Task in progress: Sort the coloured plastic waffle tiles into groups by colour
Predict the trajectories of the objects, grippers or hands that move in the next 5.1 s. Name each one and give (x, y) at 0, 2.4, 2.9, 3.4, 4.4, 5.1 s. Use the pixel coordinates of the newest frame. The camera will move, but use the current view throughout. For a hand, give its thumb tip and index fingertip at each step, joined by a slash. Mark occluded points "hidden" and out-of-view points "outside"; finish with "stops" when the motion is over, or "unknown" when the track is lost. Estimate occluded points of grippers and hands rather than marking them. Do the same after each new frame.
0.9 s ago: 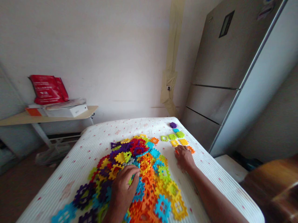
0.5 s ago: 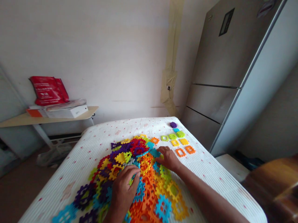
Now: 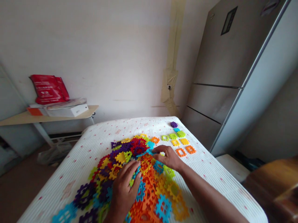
light blue solid waffle tile: (155, 153) hidden (176, 129) stops

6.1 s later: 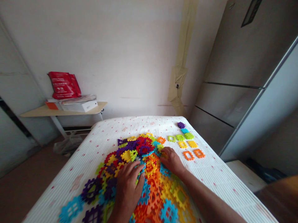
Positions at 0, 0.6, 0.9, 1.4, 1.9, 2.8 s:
lime green solid waffle tile: (160, 149) (156, 146) (158, 151) (148, 165) (145, 170) (145, 180)
left hand: (141, 171)/(144, 166) (141, 172)/(144, 167) (142, 173)/(144, 163) (145, 174)/(145, 163) (138, 172)/(141, 165) (141, 175)/(139, 160)
right hand: (162, 158)/(160, 152) (166, 155)/(165, 155) (162, 154)/(165, 153) (153, 165)/(156, 165) (151, 173)/(153, 172) (150, 186)/(141, 170)

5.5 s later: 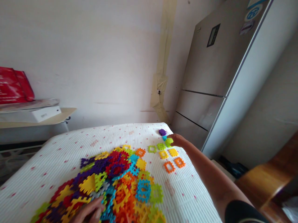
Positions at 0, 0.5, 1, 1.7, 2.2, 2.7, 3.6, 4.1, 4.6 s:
light blue square frame tile: (143, 191) (143, 191) (143, 191) (144, 191) (142, 191) (128, 213) (120, 205) (119, 204) (121, 210)
right hand: (172, 145)/(166, 138) (172, 146)/(165, 139) (172, 147)/(166, 139) (142, 204)/(139, 184) (141, 188)/(140, 189) outside (140, 163)/(138, 155) (136, 165)/(132, 153) (136, 165)/(132, 154)

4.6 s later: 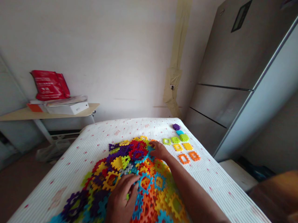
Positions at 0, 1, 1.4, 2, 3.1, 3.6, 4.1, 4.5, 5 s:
light blue solid waffle tile: (150, 149) (149, 151) (149, 151) (148, 148) (133, 175) (135, 179) (135, 179) (135, 181) (124, 177)
left hand: (136, 184)/(140, 178) (136, 185)/(140, 180) (136, 184)/(140, 179) (135, 184)/(139, 177) (129, 182)/(127, 171) (131, 182)/(128, 180) (130, 182)/(128, 180) (131, 182)/(126, 172) (124, 180)/(120, 182)
right hand: (152, 153)/(149, 144) (152, 154)/(149, 150) (151, 152)/(149, 150) (149, 144)/(148, 142) (130, 173)/(131, 165) (127, 176)/(133, 165) (128, 176)/(135, 170) (127, 178)/(133, 173) (126, 191)/(117, 170)

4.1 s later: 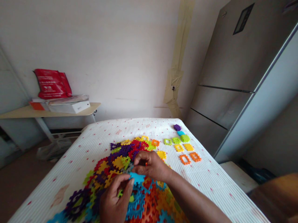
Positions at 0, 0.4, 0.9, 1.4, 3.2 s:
light blue solid waffle tile: (137, 178) (138, 180) (127, 175) (130, 173) (180, 130)
left hand: (133, 181)/(130, 179) (133, 181)/(128, 171) (126, 178)/(122, 181) (123, 177)/(122, 176) unknown
right hand: (131, 175)/(137, 169) (130, 177)/(136, 172) (129, 189)/(120, 168) (129, 184)/(123, 162) (182, 134)/(179, 128)

